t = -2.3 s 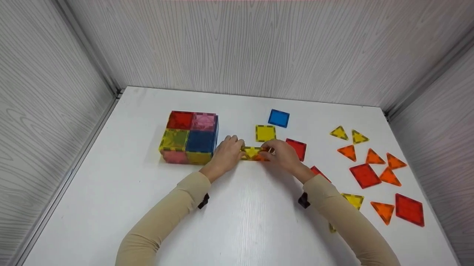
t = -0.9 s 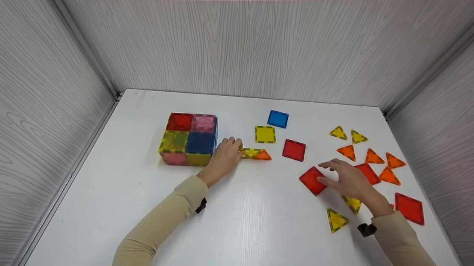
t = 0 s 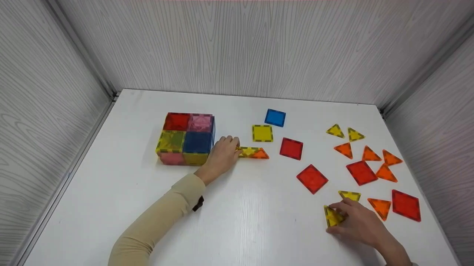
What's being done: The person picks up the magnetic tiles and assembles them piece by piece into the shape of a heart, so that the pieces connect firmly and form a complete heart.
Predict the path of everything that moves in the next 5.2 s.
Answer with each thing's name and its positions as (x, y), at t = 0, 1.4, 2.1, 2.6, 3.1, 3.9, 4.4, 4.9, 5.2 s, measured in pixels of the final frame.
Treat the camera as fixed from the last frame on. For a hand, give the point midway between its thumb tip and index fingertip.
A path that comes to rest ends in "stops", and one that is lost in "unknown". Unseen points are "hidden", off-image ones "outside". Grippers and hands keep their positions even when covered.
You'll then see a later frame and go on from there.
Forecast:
yellow triangle tile: (333, 216) (249, 184) (250, 185) (251, 184) (251, 184) (249, 184) (243, 183) (244, 181) (246, 181)
yellow triangle tile: (350, 197) (350, 197) (350, 197) (350, 199) (350, 198) (340, 191) (290, 180) (262, 181) (258, 182)
left hand: (238, 145) (239, 145) (240, 158) (248, 180) (251, 184) (248, 183) (243, 183) (244, 181) (245, 179)
right hand: (323, 217) (243, 185) (299, 180) (339, 198) (343, 199) (333, 190) (285, 179) (258, 180) (255, 181)

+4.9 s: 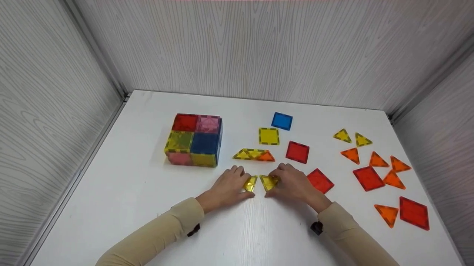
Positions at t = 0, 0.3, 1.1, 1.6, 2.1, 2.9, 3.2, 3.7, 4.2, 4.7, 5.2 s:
yellow triangle tile: (268, 183) (264, 184) (265, 185) (265, 185) (266, 185) (266, 185) (265, 184) (261, 182) (257, 178) (261, 178) (262, 178)
orange triangle tile: (387, 214) (387, 214) (387, 214) (387, 214) (387, 214) (377, 206) (372, 203) (321, 185) (278, 188) (273, 185) (272, 183)
right hand: (264, 183) (260, 183) (303, 188) (347, 190) (381, 206) (370, 202) (365, 199) (311, 183) (273, 186) (269, 184) (267, 179)

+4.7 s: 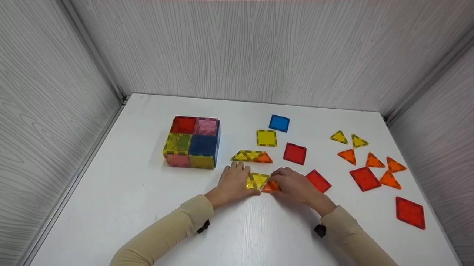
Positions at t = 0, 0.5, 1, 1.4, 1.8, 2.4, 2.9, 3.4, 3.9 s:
yellow triangle tile: (249, 183) (250, 182) (247, 178) (244, 172) stops
yellow triangle tile: (259, 180) (260, 179) (257, 175) (253, 170) stops
orange triangle tile: (270, 186) (270, 185) (267, 181) (263, 172) stops
yellow triangle tile: (338, 137) (338, 137) (338, 137) (338, 137) (338, 137) (338, 137) (338, 136) (327, 139) (321, 140)
left hand: (252, 177) (251, 177) (247, 170) (243, 165) (242, 166) (237, 168) stops
right hand: (267, 185) (265, 181) (262, 172) (260, 167) (260, 167) (306, 149) (333, 138) (322, 142) (315, 140)

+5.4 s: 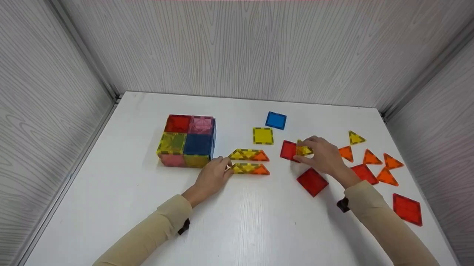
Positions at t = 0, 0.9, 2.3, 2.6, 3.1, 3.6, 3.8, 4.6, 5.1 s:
yellow triangle tile: (303, 149) (245, 195) (238, 205) stops
yellow triangle tile: (355, 138) (355, 138) (355, 138) (355, 138) (355, 138) (354, 138) (357, 139) (328, 152) (281, 184)
right hand: (292, 148) (238, 198) (325, 153) (344, 139) (350, 137) (349, 137) (350, 139) (323, 153) (278, 184)

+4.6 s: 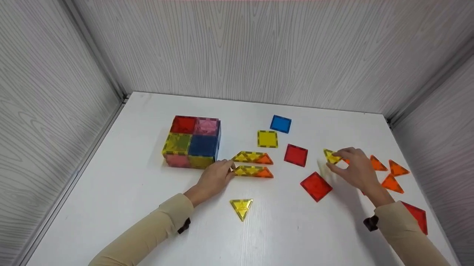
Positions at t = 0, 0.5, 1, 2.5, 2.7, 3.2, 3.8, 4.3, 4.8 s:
yellow triangle tile: (241, 208) (241, 208) (241, 208) (249, 203) (249, 203) (249, 203) (250, 203) (248, 201) (246, 199)
yellow triangle tile: (333, 157) (285, 187) (272, 197) (260, 203) (259, 203) (262, 203) (262, 203) (260, 202) (257, 198)
orange triangle tile: (349, 159) (349, 159) (349, 159) (349, 159) (349, 159) (349, 159) (348, 158) (348, 159) (313, 177)
left hand: (233, 169) (233, 169) (233, 169) (250, 201) (251, 200) (252, 201) (252, 200) (250, 200) (248, 197)
right hand: (327, 158) (281, 187) (266, 198) (257, 201) (260, 199) (311, 165) (341, 153) (342, 155) (306, 173)

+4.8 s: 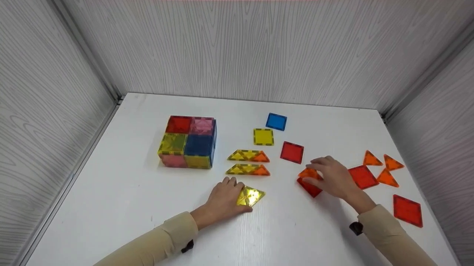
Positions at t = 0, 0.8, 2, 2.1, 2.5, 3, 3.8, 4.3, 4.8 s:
yellow triangle tile: (243, 197) (244, 200) (242, 199) (241, 198) (241, 186) stops
yellow triangle tile: (254, 196) (255, 197) (253, 194) (252, 193) (251, 184) stops
orange triangle tile: (309, 174) (280, 197) (264, 199) (263, 199) (262, 186) stops
orange triangle tile: (371, 160) (371, 160) (371, 160) (371, 160) (371, 160) (371, 160) (371, 160) (370, 156) (358, 151)
left hand: (245, 195) (246, 196) (243, 190) (242, 188) (238, 180) (235, 181) (229, 184) stops
right hand: (302, 170) (276, 195) (261, 190) (260, 188) (256, 182) (258, 178) (350, 154) (361, 153) (349, 148)

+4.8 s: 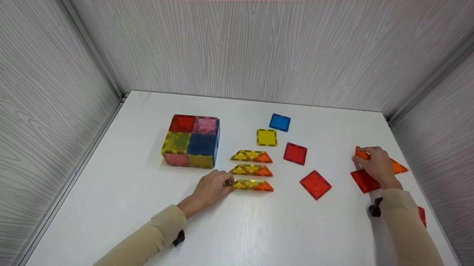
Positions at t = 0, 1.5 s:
orange triangle tile: (362, 154) (318, 171)
right hand: (352, 151) (311, 171)

